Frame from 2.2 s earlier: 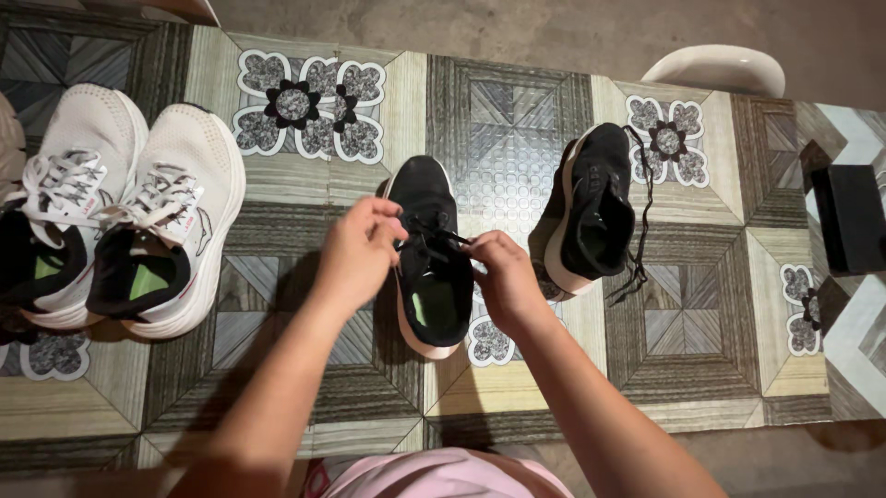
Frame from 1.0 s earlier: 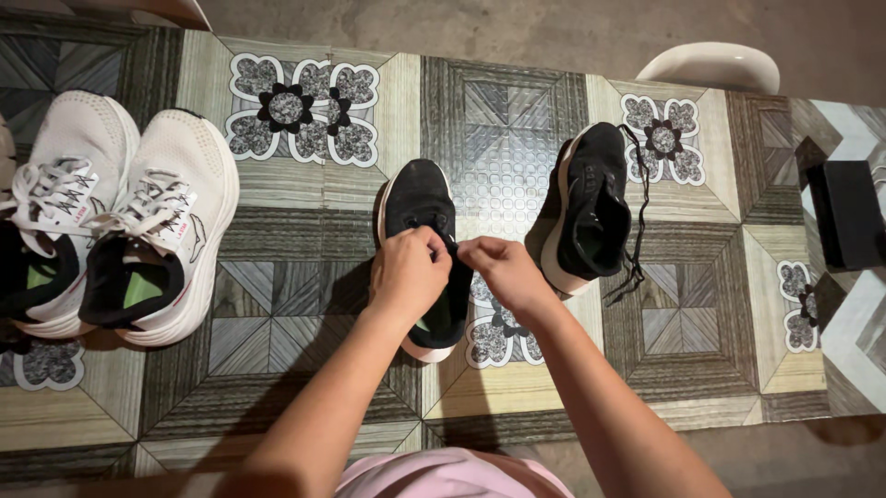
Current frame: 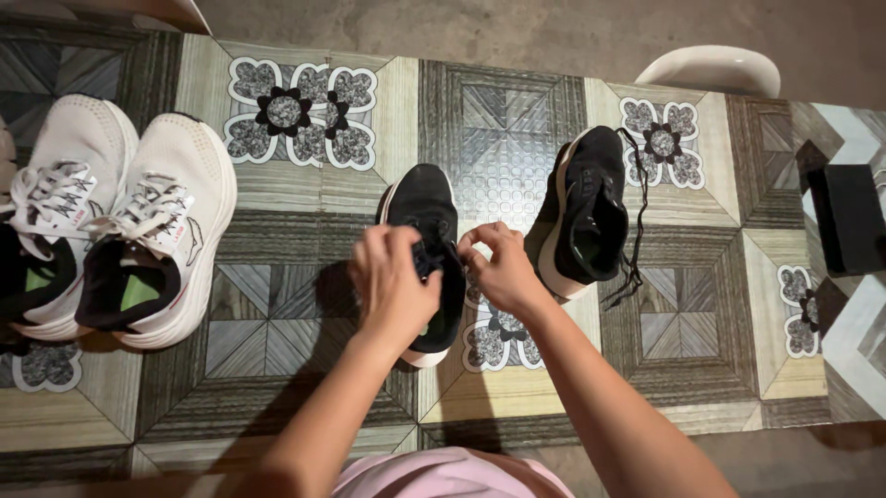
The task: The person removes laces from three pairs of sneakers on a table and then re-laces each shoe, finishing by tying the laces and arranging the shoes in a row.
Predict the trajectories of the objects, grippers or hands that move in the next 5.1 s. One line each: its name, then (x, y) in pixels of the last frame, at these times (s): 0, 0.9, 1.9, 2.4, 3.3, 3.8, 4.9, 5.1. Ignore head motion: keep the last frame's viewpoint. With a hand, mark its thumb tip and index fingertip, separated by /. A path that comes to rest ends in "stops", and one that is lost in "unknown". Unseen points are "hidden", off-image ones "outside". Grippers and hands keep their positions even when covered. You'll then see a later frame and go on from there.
black shoelace: (436, 249) (420, 248) (423, 245) (406, 246) (436, 213) (441, 225) (427, 253) (432, 246)
left hand: (430, 268)/(409, 236) (400, 269)/(396, 261) (403, 250)/(408, 254) (305, 213)/(320, 212) (441, 175)/(440, 181) (432, 236)/(443, 250) (375, 260)/(374, 266) (419, 259)/(413, 245)
right hand: (465, 254)/(465, 251) (428, 268)/(430, 260) (432, 278)/(445, 251) (455, 265)/(463, 265) (443, 227)/(435, 214) (448, 217)/(441, 229) (483, 263)/(476, 258) (463, 265)/(454, 244)

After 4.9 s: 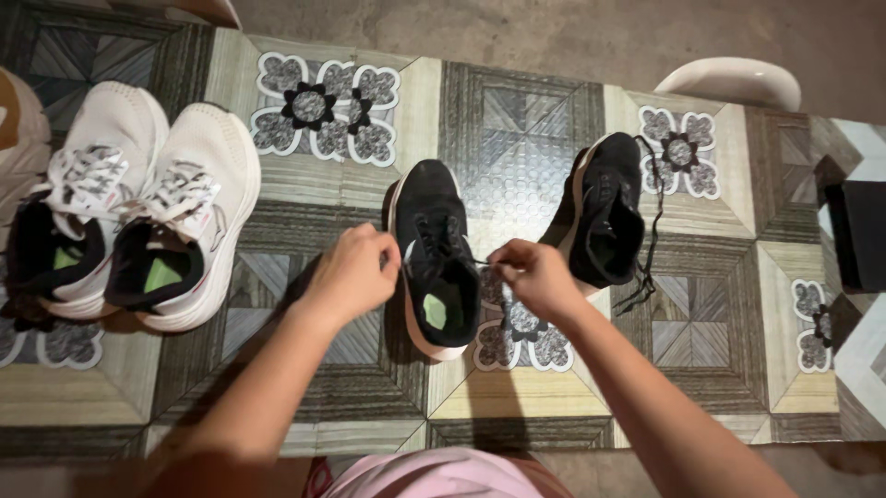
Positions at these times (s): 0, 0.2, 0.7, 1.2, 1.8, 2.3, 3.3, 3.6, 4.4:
black sneaker with white sole: (436, 259) (436, 259) (439, 257) (445, 255) stops
black shoelace: (442, 252) (447, 246) (450, 246) (453, 232) (451, 231) (461, 223) (457, 226) (459, 227) (454, 221)
left hand: (391, 257)/(390, 263) (434, 258)/(429, 244) (435, 265)/(436, 271) (444, 235)/(448, 251) (417, 227)/(421, 226) (454, 236)/(454, 227) (447, 237)/(437, 224) (449, 242)/(437, 226) (449, 233)/(453, 247)
right hand: (497, 265)/(489, 260) (477, 265)/(469, 245) (470, 266)/(466, 254) (466, 239)/(461, 250) (495, 242)/(499, 250) (472, 231)/(465, 230) (463, 241)/(462, 244) (463, 241)/(458, 243) (458, 248)/(466, 245)

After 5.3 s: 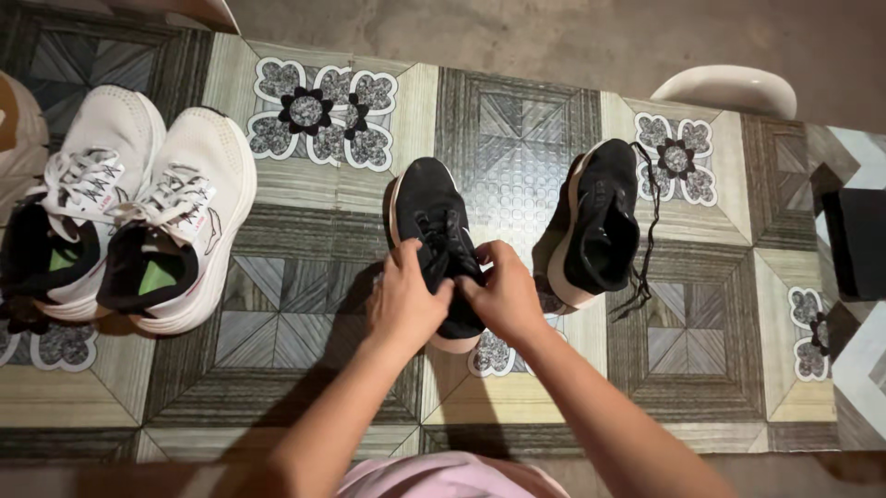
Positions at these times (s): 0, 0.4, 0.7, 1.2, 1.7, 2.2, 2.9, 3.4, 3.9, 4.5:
black sneaker with white sole: (436, 252) (423, 251) (402, 243) (394, 233) (455, 234) stops
black sneaker with white sole: (598, 221) (598, 221) (598, 221) (603, 213) (584, 234) (590, 243) (559, 244) (554, 244) (566, 246) (573, 246)
black shoelace: (440, 241) (423, 238) (403, 230) (404, 207) (465, 219) stops
black shoelace: (651, 232) (651, 232) (651, 232) (651, 232) (651, 232) (646, 214) (646, 215) (655, 213) stops
left hand: (439, 279)/(408, 241) (402, 280)/(384, 265) (376, 260)/(363, 249) (403, 239)/(392, 223) (550, 255)/(536, 224) (559, 239)/(560, 224) (552, 211)/(550, 207) (551, 212)/(545, 207) (555, 214)/(549, 209) (554, 226)/(533, 201)
right hand: (463, 281)/(480, 260) (467, 276)/(471, 266) (438, 260)/(444, 252) (555, 256)/(582, 236) (558, 310)/(556, 300) (618, 298)/(616, 295) (618, 291)/(617, 288) (579, 213)/(580, 209) (578, 210)/(576, 208) (557, 222)/(559, 215)

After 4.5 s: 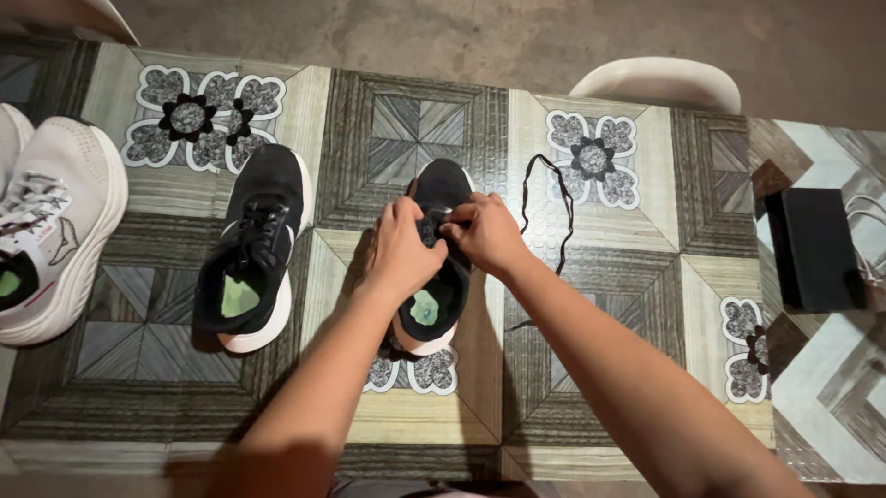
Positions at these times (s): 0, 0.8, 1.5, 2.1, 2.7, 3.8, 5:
black shoelace: (556, 221) (556, 209) (558, 205) (553, 201) (555, 205) hidden (574, 231)
left hand: (438, 236)/(416, 211) (428, 215)/(424, 210) (428, 217)/(423, 208) (417, 209)/(415, 207) (362, 192)/(361, 195) unknown
right hand: (447, 231)/(452, 223) (438, 223)/(447, 220) (439, 214)/(441, 216) (433, 213)/(436, 211) (433, 246)/(462, 226) (487, 245)/(487, 238) (721, 226)/(724, 219)

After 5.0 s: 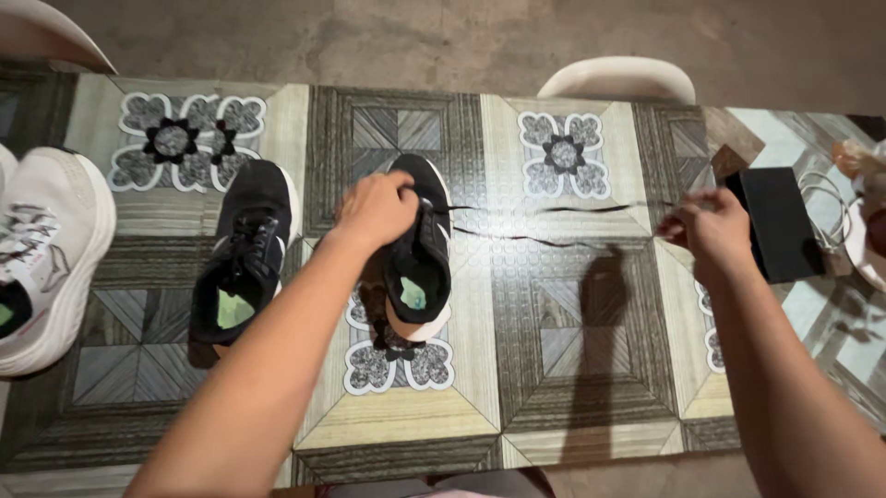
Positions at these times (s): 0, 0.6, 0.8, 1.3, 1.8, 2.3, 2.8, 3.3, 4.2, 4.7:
black sneaker with white sole: (417, 248) (394, 259) (394, 259) (394, 259) (407, 247) (411, 249) (399, 268) (412, 263) (424, 254) (424, 254)
black shoelace: (547, 221) (424, 115) (418, 121) (427, 121) (437, 92) (452, 91) (454, 85) (460, 210) (343, 204) (337, 200)
left hand: (405, 193)/(407, 182) (431, 15)/(433, 5) (426, 31)/(424, 22) (410, 146)/(407, 127) (381, 184)/(383, 181) (400, 187)/(399, 189) (467, 7)/outside (279, 16)/(261, 3) (417, 237)/(408, 223) (414, 219)/(409, 218)
right hand: (681, 204)/(685, 198) (463, 17)/(460, 21) (437, 36)/(438, 37) (448, 49)/(454, 52) (492, 8)/(499, 15) outside outside (651, 42)/(639, 34) (427, 230)/(428, 224) (423, 225)/(425, 222)

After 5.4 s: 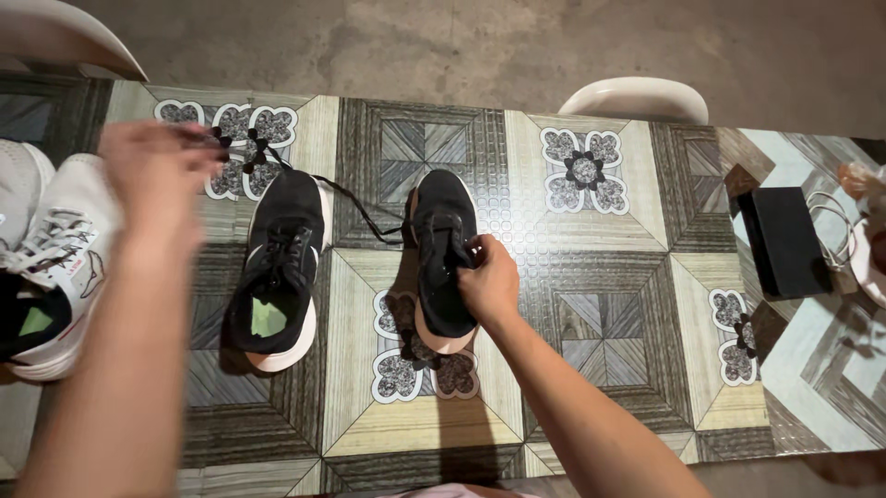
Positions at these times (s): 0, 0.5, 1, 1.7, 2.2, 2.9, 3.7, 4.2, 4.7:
black shoelace: (353, 203) (341, 198) (369, 226) (320, 189) (356, 219) (357, 221) (469, 241) (468, 243) (381, 243)
left hand: (170, 131)/(164, 127) (388, 225)/(395, 211) (349, 229)/(354, 230) (383, 229)/(382, 216) (435, 239)/(434, 241) (448, 236)/(446, 238) (417, 257)/(405, 242) (426, 261)/(408, 241) (419, 261)/(413, 248)
right hand: (461, 267)/(470, 249) (455, 261)/(458, 240) (468, 254)/(468, 239) (467, 248)/(455, 242) (465, 248)/(454, 241) (464, 242)/(455, 240) (655, 186)/(652, 198) (606, 186)/(606, 173) (432, 260)/(436, 255)

